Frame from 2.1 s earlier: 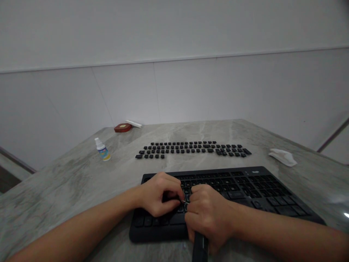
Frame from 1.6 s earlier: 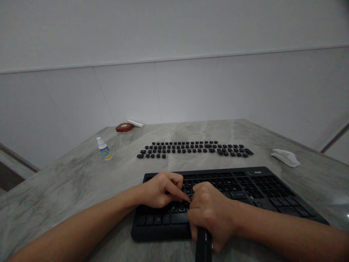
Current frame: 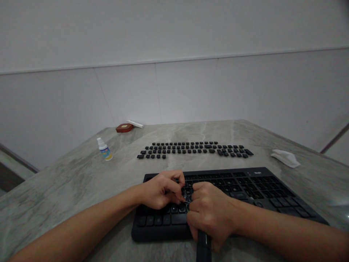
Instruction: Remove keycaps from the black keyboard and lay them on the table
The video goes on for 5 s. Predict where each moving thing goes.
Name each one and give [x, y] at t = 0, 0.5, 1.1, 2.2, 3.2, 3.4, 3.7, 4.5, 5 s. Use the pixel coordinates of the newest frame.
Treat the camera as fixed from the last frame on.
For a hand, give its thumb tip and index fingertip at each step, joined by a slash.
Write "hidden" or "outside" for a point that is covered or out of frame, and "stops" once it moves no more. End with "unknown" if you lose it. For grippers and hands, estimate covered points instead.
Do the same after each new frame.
black multi-tool: [204, 245] [207, 245] [204, 230] [199, 182] [202, 191] [200, 175] [201, 208] [200, 182] [199, 224]
left hand: [179, 199]/[181, 208] [180, 198]/[177, 208] [181, 193]/[187, 201] [184, 190]/[179, 199] [182, 189]/[183, 197] [182, 190]/[182, 197] [183, 190]/[184, 197] [188, 204]/[186, 206] [187, 204]/[185, 206]
right hand: [197, 240]/[197, 227] [198, 238]/[199, 231] [197, 223]/[203, 223] [187, 192]/[201, 192] [190, 196]/[206, 198] [188, 185]/[200, 191] [192, 208]/[204, 211] [189, 191]/[201, 199] [189, 212]/[200, 217]

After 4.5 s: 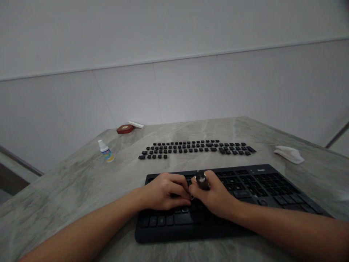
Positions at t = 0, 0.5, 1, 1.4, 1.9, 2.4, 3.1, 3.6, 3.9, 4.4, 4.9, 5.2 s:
black multi-tool: [202, 181] [203, 224] [204, 180] [213, 162] stops
black keycap: hidden hidden hidden hidden hidden hidden [168, 166] [175, 160] [169, 157] [173, 156] stops
left hand: [190, 204]/[188, 206] [189, 203]/[188, 206] [191, 202]/[189, 204] [187, 189]/[191, 190] [187, 190]/[187, 189] [186, 186]/[190, 189] [169, 175]/[177, 159] [177, 164]/[177, 159] [171, 160]/[171, 156] [171, 153]/[173, 153] [176, 160]/[174, 163] [175, 159]/[173, 162]
right hand: [191, 191]/[203, 198] [192, 212]/[203, 216] [193, 187]/[206, 195] [197, 173]/[209, 181] stops

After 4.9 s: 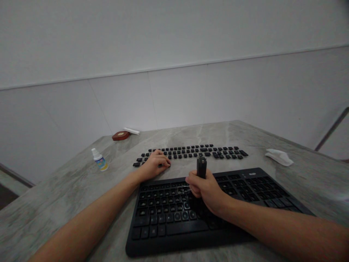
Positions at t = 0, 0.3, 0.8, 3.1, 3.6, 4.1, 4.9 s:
black multi-tool: [201, 169] [201, 169] [201, 169] hidden hidden [293, 224] [207, 250]
left hand: [169, 167]/[168, 170] [168, 166]/[167, 169] [165, 164]/[168, 162] [162, 165]/[166, 159] [162, 164]/[166, 159] [157, 165]/[165, 158] [174, 176]/[181, 176]

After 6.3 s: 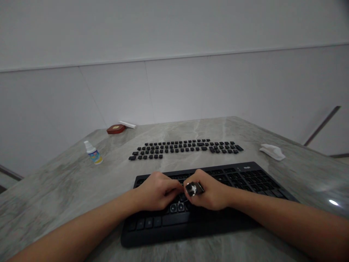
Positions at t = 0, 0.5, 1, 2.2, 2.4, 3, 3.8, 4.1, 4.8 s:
black multi-tool: [194, 189] [200, 223] [194, 192] [202, 212] [205, 224] [202, 219] [198, 207] [194, 173] [192, 168]
left hand: [177, 191]/[181, 198] [179, 192]/[183, 197] [178, 191]/[182, 197] [183, 191]/[184, 192] [184, 191]/[183, 192] [184, 191]/[183, 192] [183, 199]/[185, 202] [184, 201]/[187, 201] [182, 196]/[190, 200]
right hand: [193, 200]/[200, 199] [200, 222]/[197, 215] [194, 200]/[200, 201] [202, 214]/[201, 214] [202, 221]/[200, 218] [200, 214]/[198, 214] [195, 208]/[196, 210] [190, 187]/[192, 193] [188, 183]/[188, 187]

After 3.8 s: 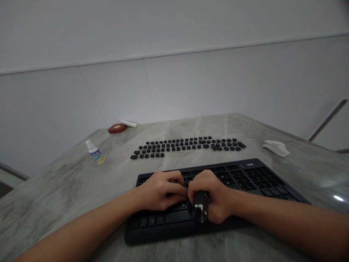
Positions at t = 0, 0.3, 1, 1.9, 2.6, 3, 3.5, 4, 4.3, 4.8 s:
black multi-tool: [201, 205] [196, 170] [194, 166] [194, 176] [193, 167] [192, 170] [193, 181] [195, 173] [197, 169] [189, 171]
left hand: [185, 197]/[187, 200] [187, 199]/[189, 198] [184, 194]/[192, 198] [184, 195]/[187, 199] [185, 196]/[191, 198] [182, 188]/[187, 190] [183, 192]/[187, 192] [186, 200]/[192, 198] [187, 200]/[191, 198] [187, 199]/[189, 201]
right hand: [197, 205]/[198, 208] [192, 185]/[194, 190] [190, 181]/[190, 185] [190, 185]/[191, 192] [188, 177]/[186, 181] [187, 178]/[184, 180] [188, 186]/[191, 190] [188, 182]/[188, 189] [190, 185]/[188, 187] [188, 196]/[181, 194]

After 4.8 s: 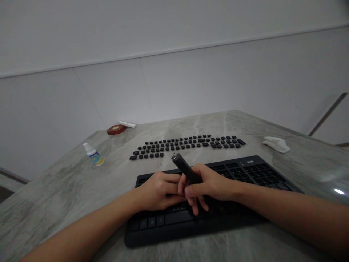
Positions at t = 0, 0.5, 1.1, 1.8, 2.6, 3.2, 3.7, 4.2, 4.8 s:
black multi-tool: [188, 171] [185, 172] [188, 174] [190, 174] [191, 177] [199, 171] [206, 172] [204, 173] [204, 169]
black keycap: hidden hidden hidden hidden hidden hidden hidden [185, 195] [172, 173]
left hand: [187, 199]/[189, 201] [186, 199]/[190, 200] [186, 199]/[188, 200] [187, 200]/[186, 203] [187, 199]/[185, 203] [187, 198]/[190, 199] [186, 203]/[190, 184] [184, 199]/[188, 196] [178, 176]/[178, 173]
right hand: [188, 197]/[181, 195] [179, 191]/[188, 190] [182, 190]/[192, 194] [184, 188]/[196, 195] [187, 193]/[200, 195] [190, 186]/[202, 193] [191, 178]/[210, 189] [192, 178]/[210, 189] [192, 176]/[211, 183]

